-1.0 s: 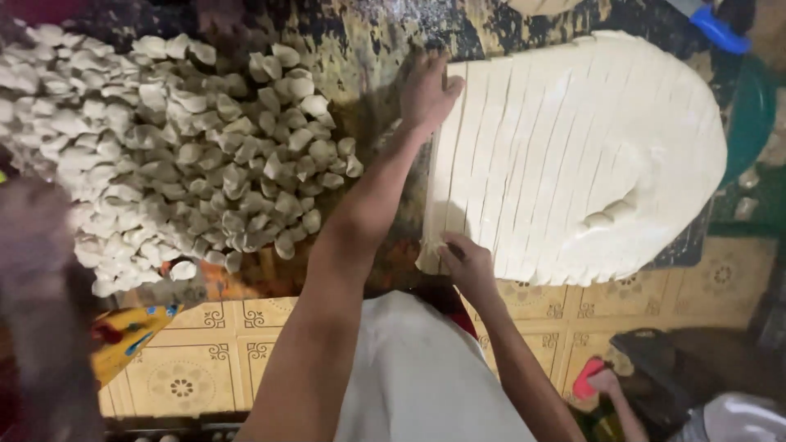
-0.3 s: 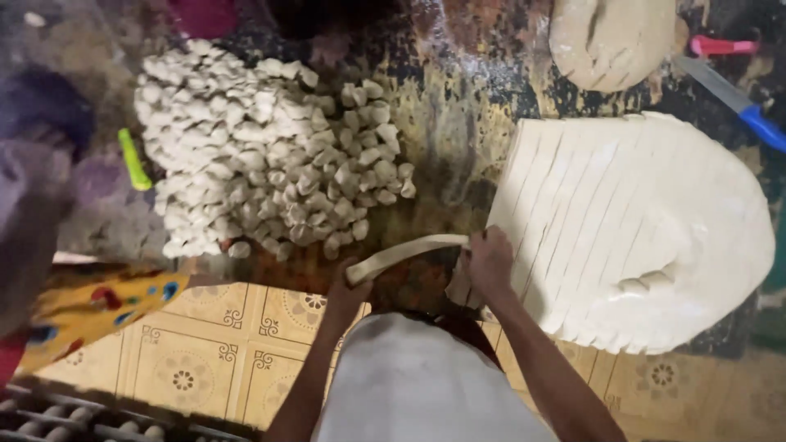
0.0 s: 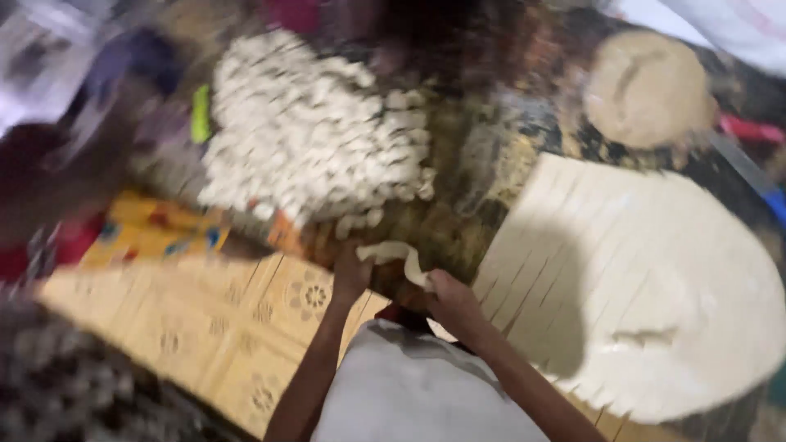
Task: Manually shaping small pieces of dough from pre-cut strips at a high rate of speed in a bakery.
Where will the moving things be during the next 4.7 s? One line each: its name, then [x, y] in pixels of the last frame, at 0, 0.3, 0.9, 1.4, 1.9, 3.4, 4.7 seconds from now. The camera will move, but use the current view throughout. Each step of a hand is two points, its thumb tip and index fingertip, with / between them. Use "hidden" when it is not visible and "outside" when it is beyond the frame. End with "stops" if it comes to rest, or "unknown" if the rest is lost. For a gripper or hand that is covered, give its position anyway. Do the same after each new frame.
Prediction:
long white dough strip: [403, 254] [462, 280] [510, 279] [528, 290] [532, 270] [532, 278] [529, 286]
left hand: [374, 256]/[359, 243] [397, 293]/[393, 271] [437, 288]/[436, 309] [445, 302]/[445, 278] [438, 262]/[436, 279] [419, 242]/[415, 251] [443, 263]/[438, 281]
right hand: [424, 295]/[428, 281] [527, 306]/[523, 289] [449, 308]/[456, 298] [435, 285]/[436, 301] [441, 316]/[454, 308] [436, 326]/[445, 320] [445, 300]/[460, 297]

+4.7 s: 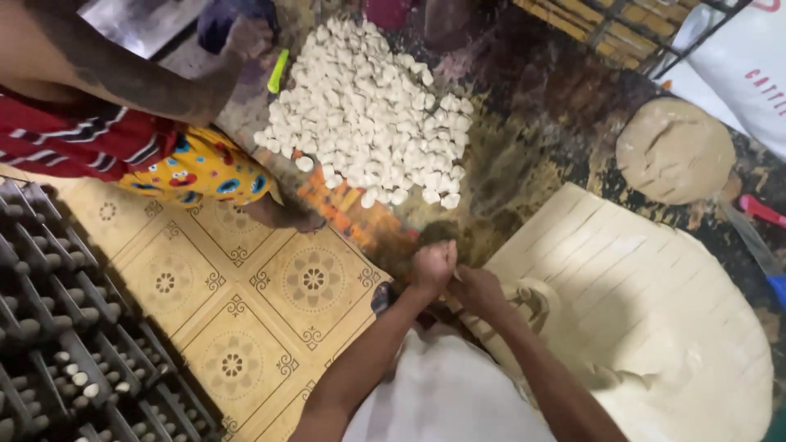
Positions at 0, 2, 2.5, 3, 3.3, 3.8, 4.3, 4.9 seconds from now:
long white dough strip: [528, 292] [546, 314] [546, 314] [454, 301] [480, 331] [491, 329] [451, 313] [494, 318]
left hand: [456, 242]/[446, 261] [697, 207]/[708, 178] [490, 237]/[485, 237] [473, 258]/[470, 247] [461, 266]/[466, 260] [461, 257]/[454, 281] [465, 287]/[462, 291] [478, 247]/[470, 233]

